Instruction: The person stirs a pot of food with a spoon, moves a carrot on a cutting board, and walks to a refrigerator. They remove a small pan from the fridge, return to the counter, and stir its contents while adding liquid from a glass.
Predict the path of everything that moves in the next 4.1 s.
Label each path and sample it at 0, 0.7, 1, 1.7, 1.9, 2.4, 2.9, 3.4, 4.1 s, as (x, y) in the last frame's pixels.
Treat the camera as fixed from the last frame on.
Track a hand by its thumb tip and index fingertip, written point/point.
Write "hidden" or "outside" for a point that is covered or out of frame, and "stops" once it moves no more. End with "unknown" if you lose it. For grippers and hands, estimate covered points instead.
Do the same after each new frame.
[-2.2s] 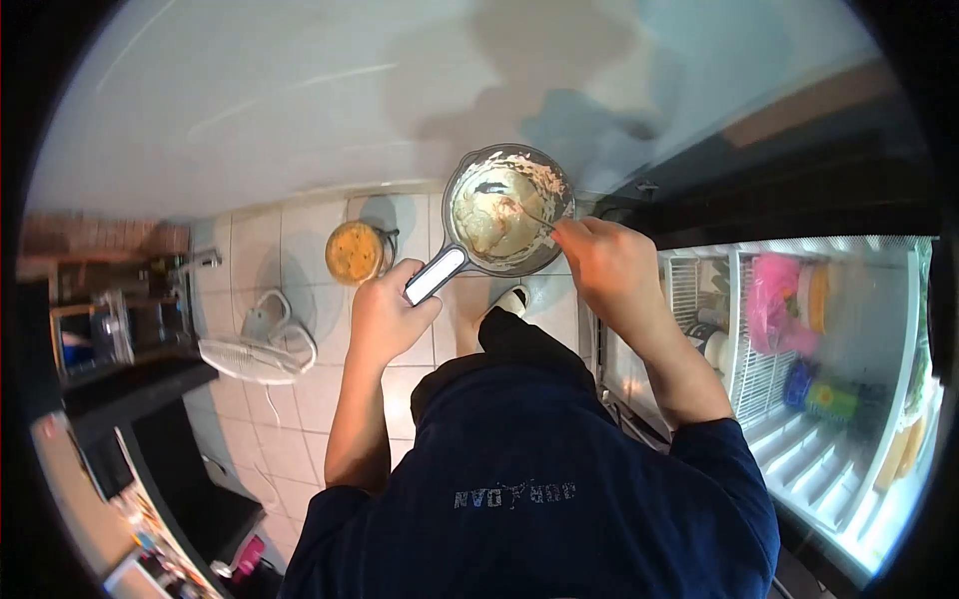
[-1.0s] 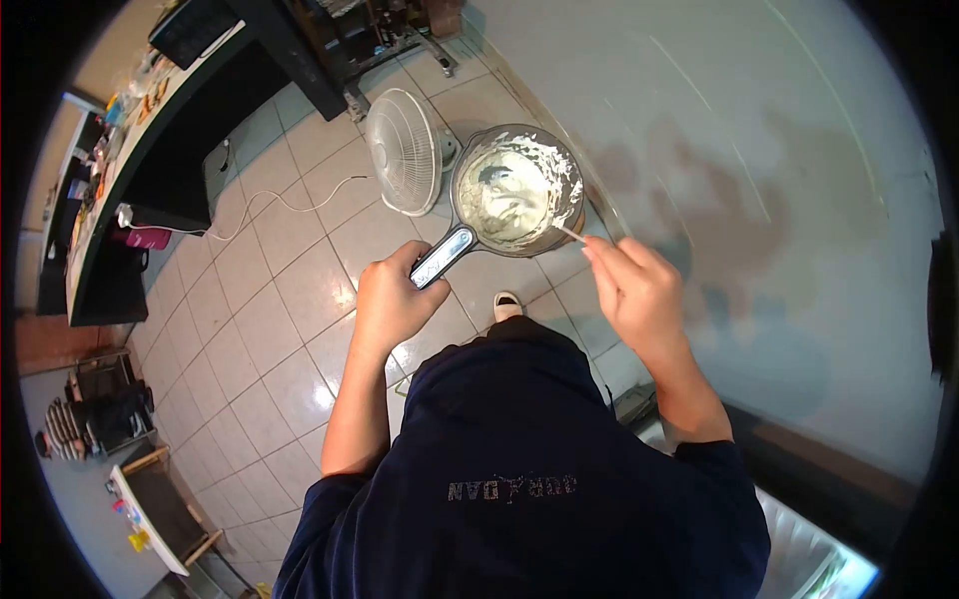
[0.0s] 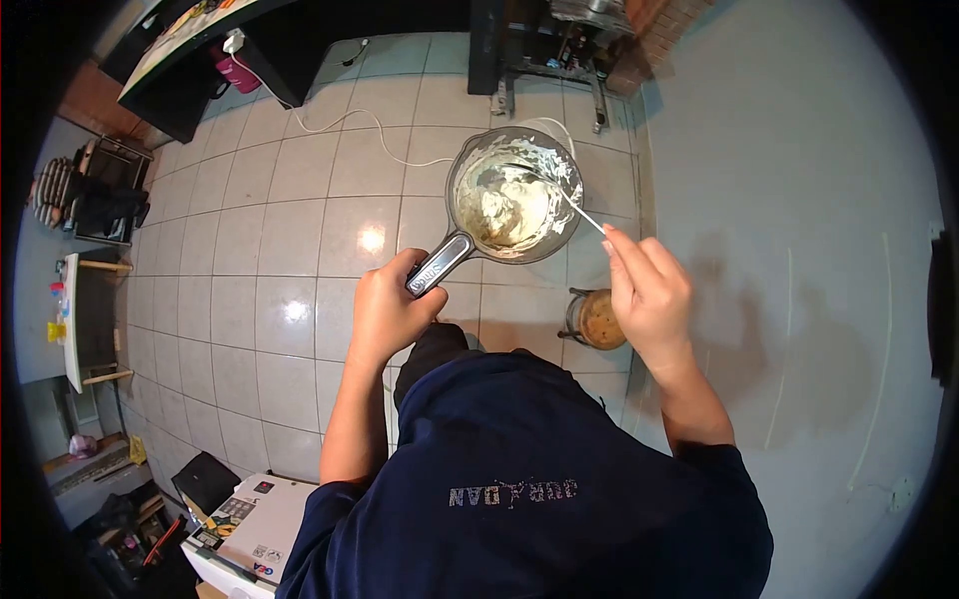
small gray saucepan with silver handle: (514, 195) (508, 189) (503, 181) (506, 193) (497, 186) (485, 169) (501, 145) (552, 118) (460, 7)
metal spoon: (569, 201) (563, 200) (552, 194) (555, 190) (523, 189) (504, 174) (531, 151) (592, 128) (509, 14)
left hand: (433, 286)/(426, 263) (430, 289)/(420, 261) (448, 273)/(436, 250) (436, 286)/(431, 263) (424, 263)/(420, 240) (411, 233)/(410, 211) (422, 197)/(424, 178) (478, 156)/(479, 141) (404, 49)/(407, 41)
right hand: (605, 247)/(605, 230) (602, 196)/(589, 189) (575, 184)/(569, 184) (597, 206)/(590, 195) (561, 218)/(558, 205) (538, 205)/(533, 191) (556, 174)/(553, 165) (596, 139)/(609, 125) outside

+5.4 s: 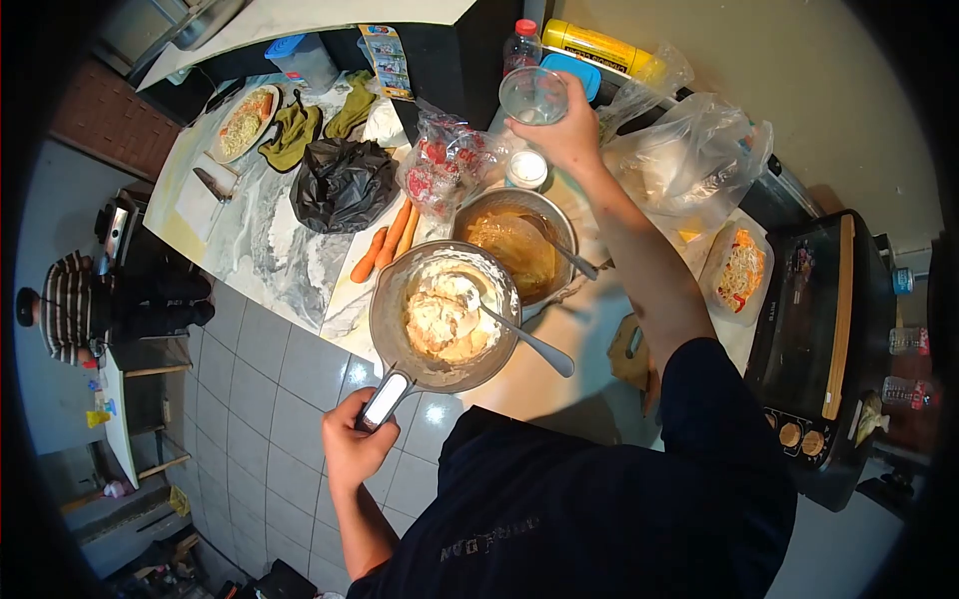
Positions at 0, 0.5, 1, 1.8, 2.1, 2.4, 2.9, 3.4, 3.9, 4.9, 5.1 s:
small gray saucepan with silver handle: (445, 316) (543, 333) (621, 355) (624, 344) (623, 343) (626, 341) (626, 344) (595, 351) (575, 350) (577, 339) (576, 337)
metal spoon: (520, 332) (596, 368) (657, 395) (665, 381) (666, 380) (668, 379) (667, 384) (634, 383) (614, 375) (607, 342) (607, 333)
clear drinking glass: (532, 102) (705, 261) (757, 386) (742, 384) (726, 373) (718, 374) (709, 362) (684, 252) (649, 242) stops
left hand: (387, 415)/(383, 396) (445, 408)/(448, 383) (518, 402)/(526, 383) (521, 397)/(526, 379) (524, 393)/(528, 370) (529, 389)/(533, 366) (527, 389)/(532, 369) (504, 400)/(507, 382) (495, 405)/(496, 389) (526, 387)/(509, 390) (522, 385)/(505, 385)
right hand: (511, 117)/(552, 71) (657, 271)/(708, 195) (713, 360)/(760, 315) (713, 346)/(742, 308) (699, 340)/(726, 301) (692, 336)/(726, 302) (688, 331)/(719, 295) (657, 252)/(698, 208) (629, 244)/(665, 212) (622, 358)/(630, 358) (628, 349)/(628, 350)

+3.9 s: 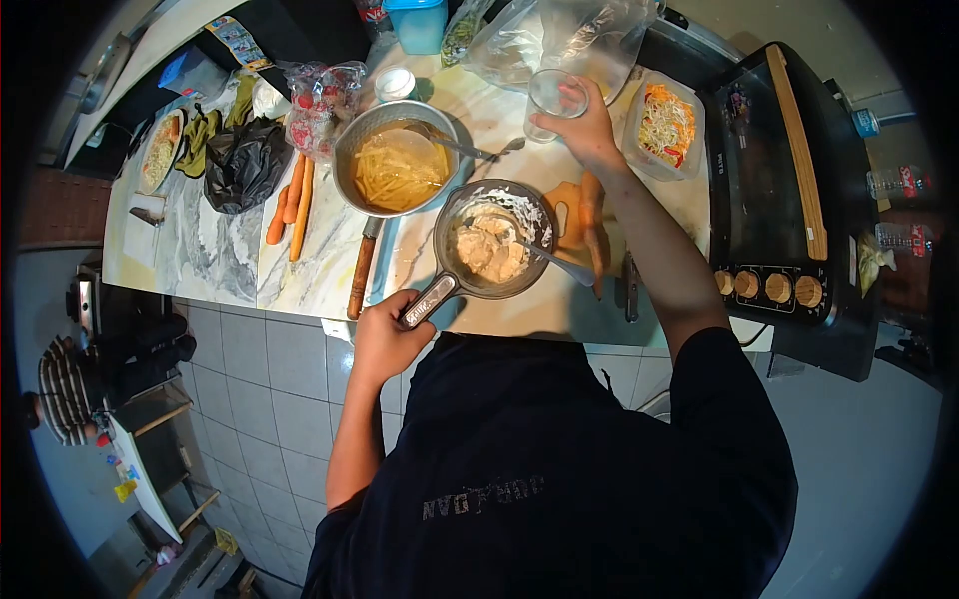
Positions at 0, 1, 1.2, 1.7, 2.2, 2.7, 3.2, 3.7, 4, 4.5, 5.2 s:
small gray saucepan with silver handle: (496, 238) (495, 226) (495, 225) (492, 227) (493, 225) (494, 224) stops
metal spoon: (548, 256) (529, 220) (522, 208) (520, 249) (516, 238) (532, 220) (510, 217) (535, 242) (532, 231) (521, 220) (530, 214)
left hand: (422, 322)/(420, 304) (451, 292)/(438, 302) (449, 293)/(435, 299) (452, 293)/(439, 299) (452, 287)/(440, 296) (451, 288)/(440, 297) (448, 286)/(429, 291) (449, 282)/(429, 287) stops
right hand: (532, 114)/(568, 76) (550, 233)/(561, 232) (552, 220)/(552, 221) (544, 247)/(552, 252) (548, 245)/(555, 253) (555, 233)/(557, 233) (546, 237)/(542, 232) (560, 242)/(563, 247) (567, 233)/(566, 235) (559, 241)/(558, 242) (556, 237)/(556, 239)

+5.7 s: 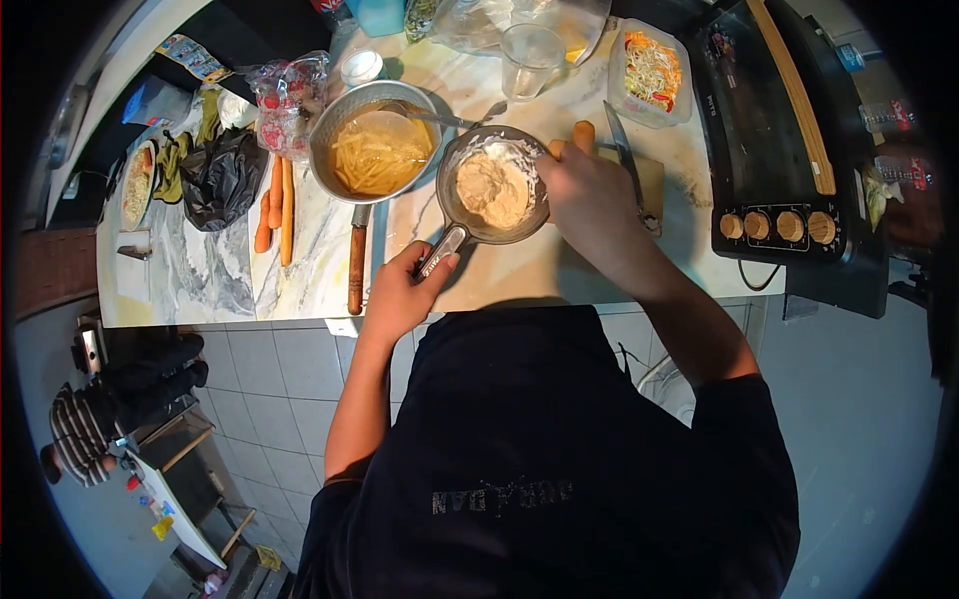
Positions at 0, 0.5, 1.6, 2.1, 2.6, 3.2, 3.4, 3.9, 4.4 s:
metal spoon: (527, 160) (496, 165) (483, 188) (491, 189) (489, 207) (484, 201) (513, 212) (494, 195) (520, 179)
right hand: (555, 177)/(555, 179) (527, 184)/(524, 177) (519, 189)/(515, 188) (516, 212)/(522, 213) (520, 209)/(525, 204) (521, 204)/(523, 198) (555, 212)/(553, 214) (538, 211)/(535, 208) (544, 196)/(545, 194)

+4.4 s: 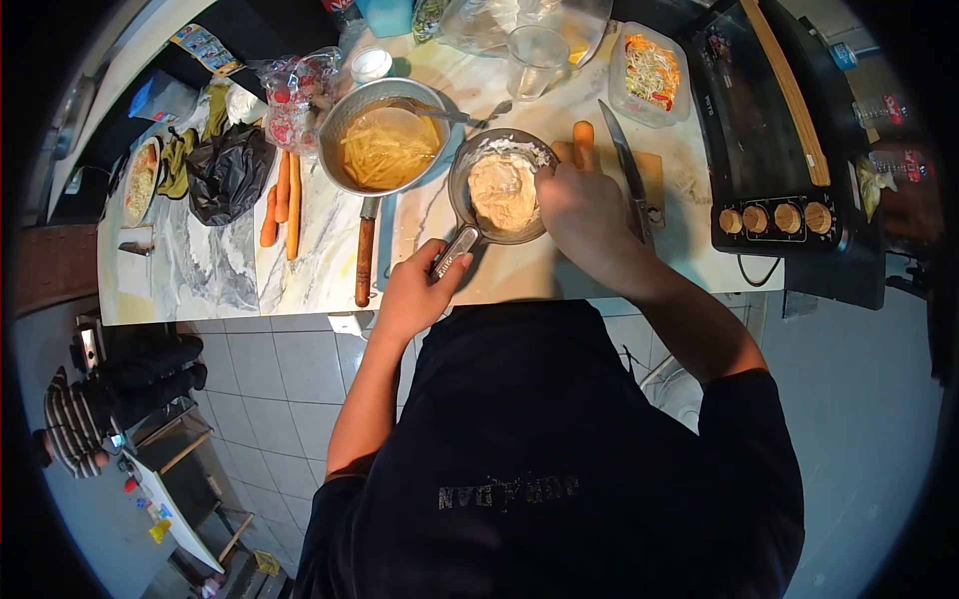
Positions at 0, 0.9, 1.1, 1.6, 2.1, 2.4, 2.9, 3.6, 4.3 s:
metal spoon: (530, 172) (544, 179) (545, 206) (537, 188) (548, 185) (533, 174) (547, 171) (537, 200) (531, 182)
right hand: (554, 188)/(554, 187) (564, 199)/(572, 192) (573, 195)/(579, 198) (569, 181)/(568, 185) (581, 205)/(582, 205) (561, 178)/(561, 181) (577, 189)/(570, 187) (574, 194)/(570, 199) (565, 190)/(565, 194)

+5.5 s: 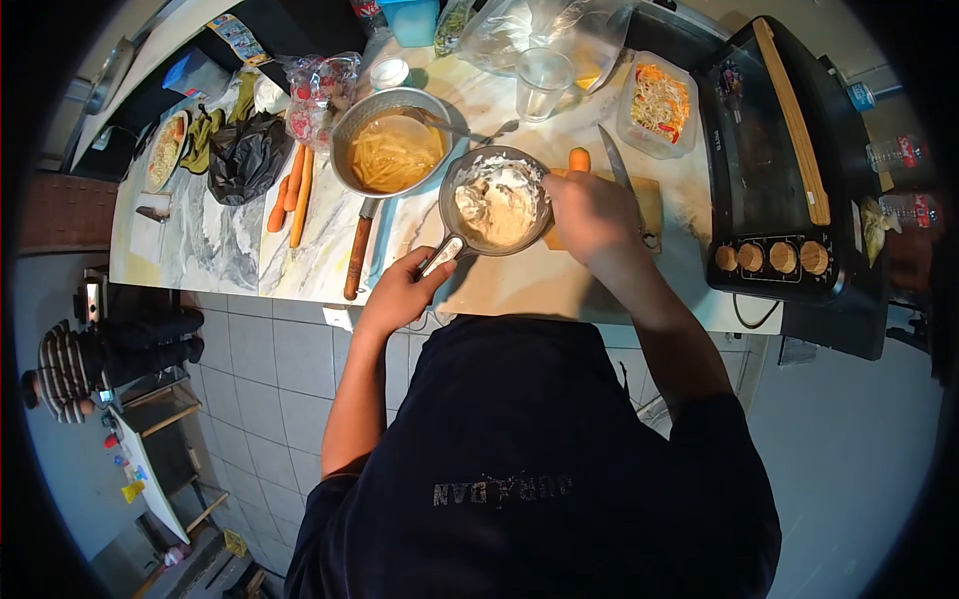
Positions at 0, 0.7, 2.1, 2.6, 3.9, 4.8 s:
metal spoon: (532, 178) (526, 182) (522, 194) (503, 195) (530, 186) (521, 180)
right hand: (556, 193)/(554, 193) (548, 199)/(544, 195) (549, 188)/(543, 185) (540, 198)/(532, 190) (553, 189)/(554, 190) (554, 191)/(550, 183)

